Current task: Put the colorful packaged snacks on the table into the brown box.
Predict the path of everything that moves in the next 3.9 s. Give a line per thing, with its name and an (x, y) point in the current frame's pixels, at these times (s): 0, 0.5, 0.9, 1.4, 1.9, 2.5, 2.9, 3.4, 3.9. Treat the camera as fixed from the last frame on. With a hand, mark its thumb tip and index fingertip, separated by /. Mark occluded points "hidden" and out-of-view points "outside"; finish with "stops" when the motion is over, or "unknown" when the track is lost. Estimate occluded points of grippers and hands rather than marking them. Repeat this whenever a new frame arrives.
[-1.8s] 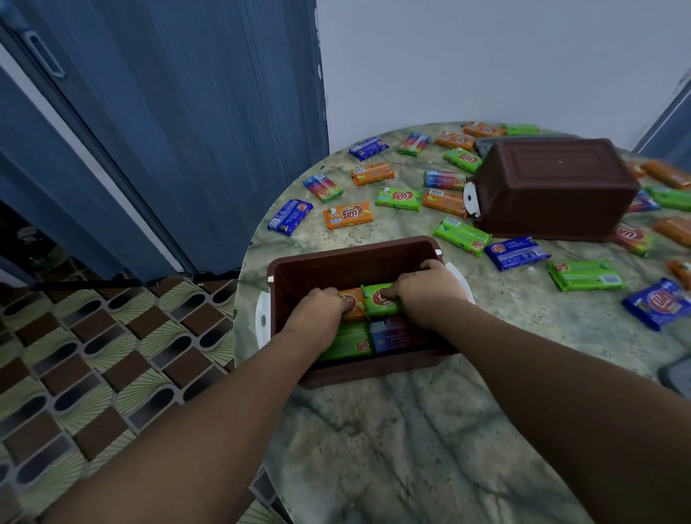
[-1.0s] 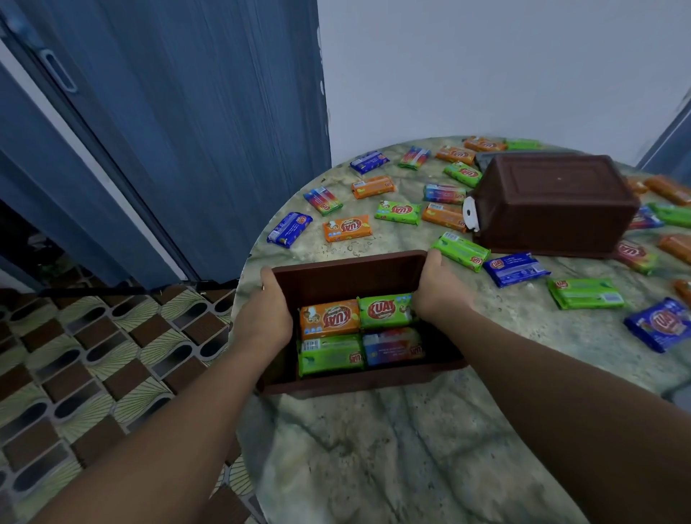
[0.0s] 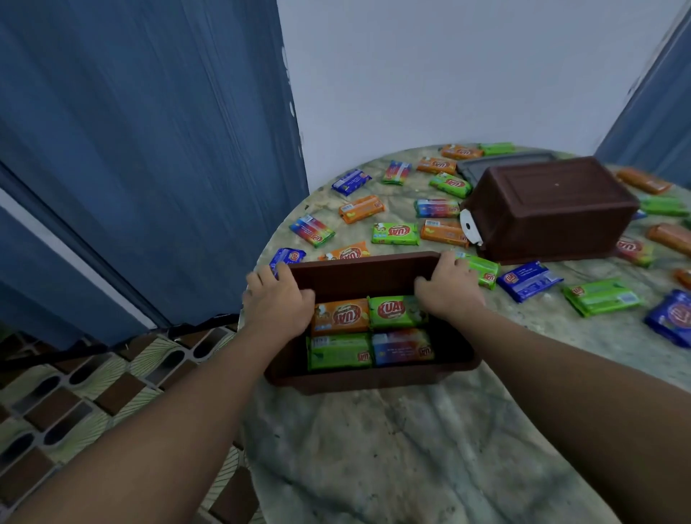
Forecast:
orange snack pack: (345, 253) (345, 253) (358, 254) (386, 239) (421, 237) (414, 217) (396, 221) (371, 308) (361, 345)
green snack pack: (483, 270) (483, 270) (475, 266) (466, 262) (457, 257) (464, 215) (433, 213) (396, 304) (389, 337)
left hand: (301, 288)/(279, 266) (350, 238)/(351, 238) (349, 268)/(347, 249) (378, 249)/(377, 234) (409, 243)/(412, 232) (423, 230)/(405, 202) (407, 236)/(387, 197) (365, 333)/(367, 287) (349, 352)/(361, 318)
right hand: (422, 279)/(442, 265) (414, 230)/(416, 244) (414, 221)/(417, 242) (437, 231)/(437, 242) (465, 282)/(471, 255) (446, 231)/(478, 224) (412, 235)/(443, 215) (394, 337)/(396, 288) (403, 350)/(386, 313)

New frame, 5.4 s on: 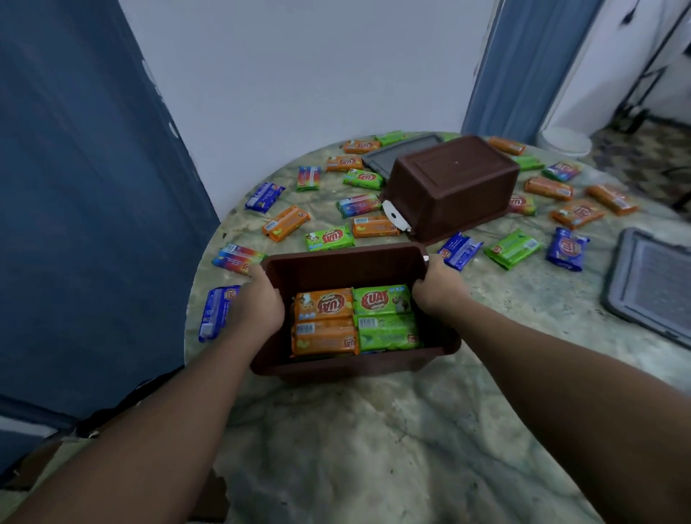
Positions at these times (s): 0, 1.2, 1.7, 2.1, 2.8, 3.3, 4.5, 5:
open brown plastic box: (352, 311) (379, 278) stops
blue snack pack: (218, 312) (218, 312) (211, 305) (216, 290) (190, 246) (198, 228) (370, 264) (372, 277)
rainbow snack pack: (239, 258) (239, 258) (239, 258) (239, 258) (233, 256) (244, 237) (403, 256) (403, 276)
left hand: (273, 288)/(258, 271) (281, 216)/(283, 230) (245, 309)/(223, 291) (244, 294)/(233, 289) (210, 264)/(205, 260) (220, 240)/(197, 234) (367, 289)/(370, 250) (367, 291)/(376, 260)
right hand: (421, 285)/(426, 271) (374, 227)/(386, 210) (263, 243)/(266, 233) (255, 253)/(264, 238) (236, 272)/(243, 258) (230, 260)/(263, 217) (396, 284)/(410, 235) (416, 292)/(407, 251)

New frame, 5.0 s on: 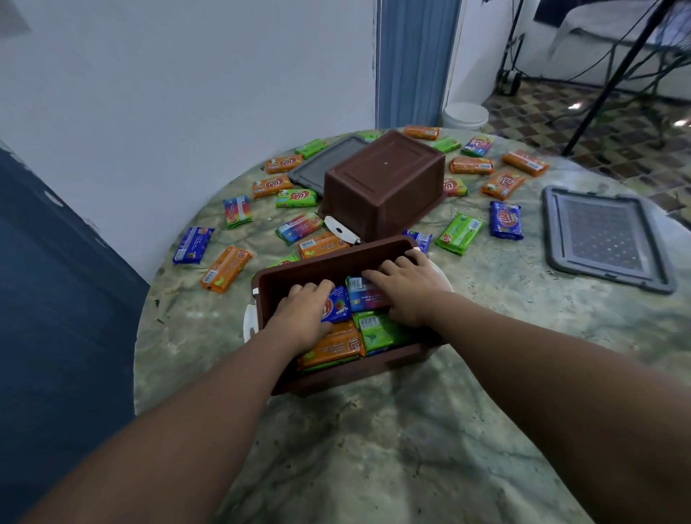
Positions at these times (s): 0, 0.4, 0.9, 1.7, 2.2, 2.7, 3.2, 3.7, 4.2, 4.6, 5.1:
open brown plastic box: (348, 316) (348, 316) (348, 316) (345, 318) (284, 329) (272, 335) stops
blue snack pack: (336, 305) (336, 302) (239, 318) stops
rainbow snack pack: (367, 294) (365, 295) (301, 304) stops
green snack pack: (285, 259) (285, 259) (285, 259) (285, 259) (285, 259) (285, 259) (285, 259) (288, 264) (293, 265) (284, 237) (277, 233)
orange snack pack: (322, 245) (322, 245) (322, 245) (322, 245) (322, 245) (322, 245) (322, 245) (308, 249) (314, 250) (312, 251) (299, 224)
left hand: (336, 323)/(335, 286) (334, 313)/(335, 289) (330, 299)/(321, 277) (258, 301)/(244, 275) (202, 313)/(190, 296) (206, 269)/(189, 260) (244, 247)/(242, 250) (281, 267)/(271, 251) (284, 274)/(276, 265) (279, 249)/(272, 239) (275, 246)/(265, 232)
right hand: (386, 308)/(364, 268) (384, 294)/(359, 278) (379, 275)/(374, 259) (405, 276)/(410, 260) (348, 284)/(354, 267) (314, 248)/(333, 243) (300, 239)/(304, 237) (306, 252)/(305, 237) (325, 255)/(313, 234) (319, 257)/(314, 235) (295, 242)/(315, 215)

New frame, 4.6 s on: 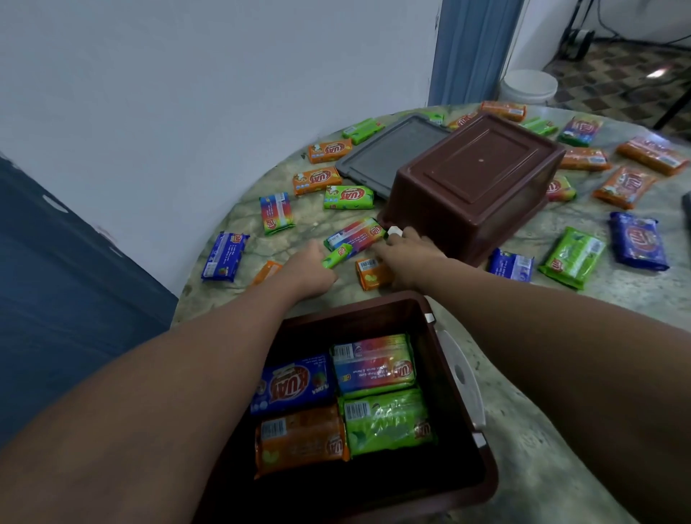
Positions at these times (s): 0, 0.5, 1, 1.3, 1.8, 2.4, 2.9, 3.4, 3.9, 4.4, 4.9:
open brown plastic box: (345, 411) (345, 411) (345, 411) (345, 411) (345, 411) (345, 411) (345, 411) (327, 413) (347, 385) (381, 353) (371, 359)
green snack pack: (338, 255) (329, 249) (309, 235) (308, 254) (316, 347) (320, 419) (323, 417) (339, 372) stops
orange snack pack: (373, 273) (361, 243) (355, 225) (354, 246) (353, 322) (366, 404) (362, 407) (412, 377) stops
left hand: (333, 274)/(324, 258) (330, 270)/(314, 249) (326, 257)/(295, 224) (322, 283)/(290, 235) (320, 400)/(303, 325) (315, 464)/(322, 399) (318, 461)/(325, 404) (235, 407)/(176, 374) (238, 366)/(220, 345) (291, 319)/(267, 289) (226, 286)/(230, 291)
right hand: (384, 284)/(375, 252) (356, 267)/(379, 228) (338, 256)/(377, 215) (334, 290)/(374, 240) (340, 386)/(365, 314) (379, 447)/(362, 375) (371, 445)/(353, 386) (412, 370)/(432, 310) (439, 353)/(449, 308) (469, 321)/(489, 293) (320, 258)/(323, 245)

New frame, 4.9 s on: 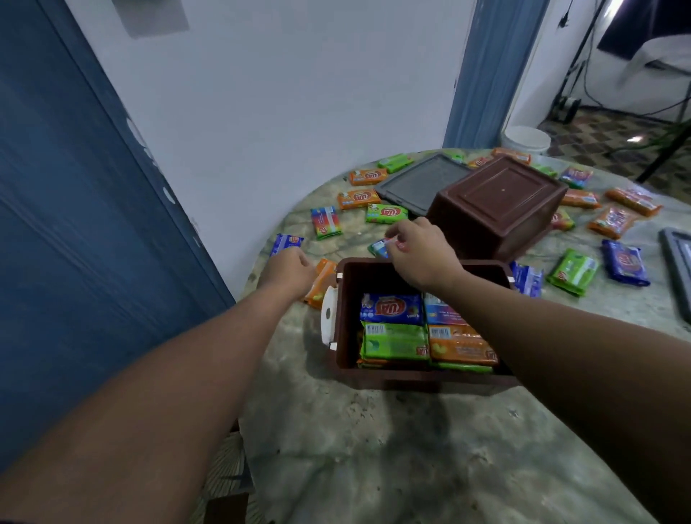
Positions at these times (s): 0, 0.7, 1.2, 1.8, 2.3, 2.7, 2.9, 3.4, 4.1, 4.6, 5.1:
open brown plastic box: (426, 326) (426, 326) (426, 326) (426, 326) (426, 326) (426, 326) (426, 326) (426, 326) (426, 326) (424, 321) (394, 314)
orange snack pack: (321, 283) (325, 277) (342, 222) (352, 222) (373, 210) (402, 233) (412, 252) (410, 301) (409, 299) (324, 284) (324, 284)
rainbow snack pack: (379, 248) (379, 248) (378, 248) (384, 257) (398, 217) (431, 226) (442, 244) (442, 299) (440, 301) (379, 287) (379, 287)
left hand: (306, 264)/(308, 269) (337, 286)/(325, 279) (338, 238)/(332, 227) (346, 236)/(342, 228) (385, 220)/(369, 196) (413, 250)/(394, 217) (422, 274)/(406, 232) (411, 318)/(416, 279) (414, 316)/(409, 288) (348, 283)/(332, 269) (319, 276)/(308, 262)
right hand: (390, 242)/(389, 236) (373, 232)/(375, 231) (389, 247)/(378, 230) (398, 256)/(391, 238) (388, 231)/(409, 206) (418, 242)/(441, 212) (432, 264)/(453, 230) (444, 320)/(442, 274) (444, 302)/(444, 274) (490, 288)/(501, 279) (461, 283)/(473, 270)

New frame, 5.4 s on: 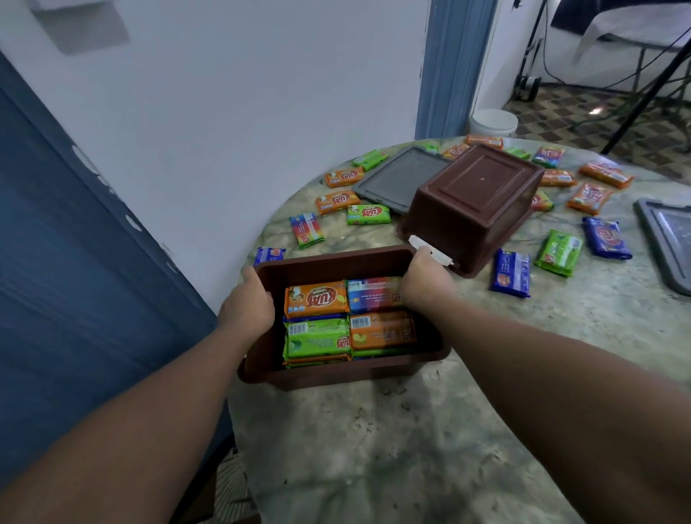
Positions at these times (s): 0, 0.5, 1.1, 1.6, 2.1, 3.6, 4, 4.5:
blue snack pack: (269, 256) (269, 256) (268, 259) (277, 251) (279, 221) (304, 206) (320, 226) (323, 286)
rainbow snack pack: (307, 229) (307, 229) (307, 229) (307, 229) (303, 230) (340, 206) (355, 226) (358, 286)
left hand: (264, 291)/(252, 279) (262, 264)/(244, 267) (268, 263)/(250, 258) (281, 272)/(270, 267) (274, 238)/(264, 229) (312, 221)/(294, 209) (330, 243)/(308, 218) (330, 309)/(317, 270)
right hand: (414, 277)/(420, 263) (389, 257)/(411, 245) (328, 216)/(333, 219) (326, 216)/(333, 217) (310, 239)/(301, 227) (326, 229)/(353, 194) (340, 256)/(364, 211) (351, 321)/(357, 267)

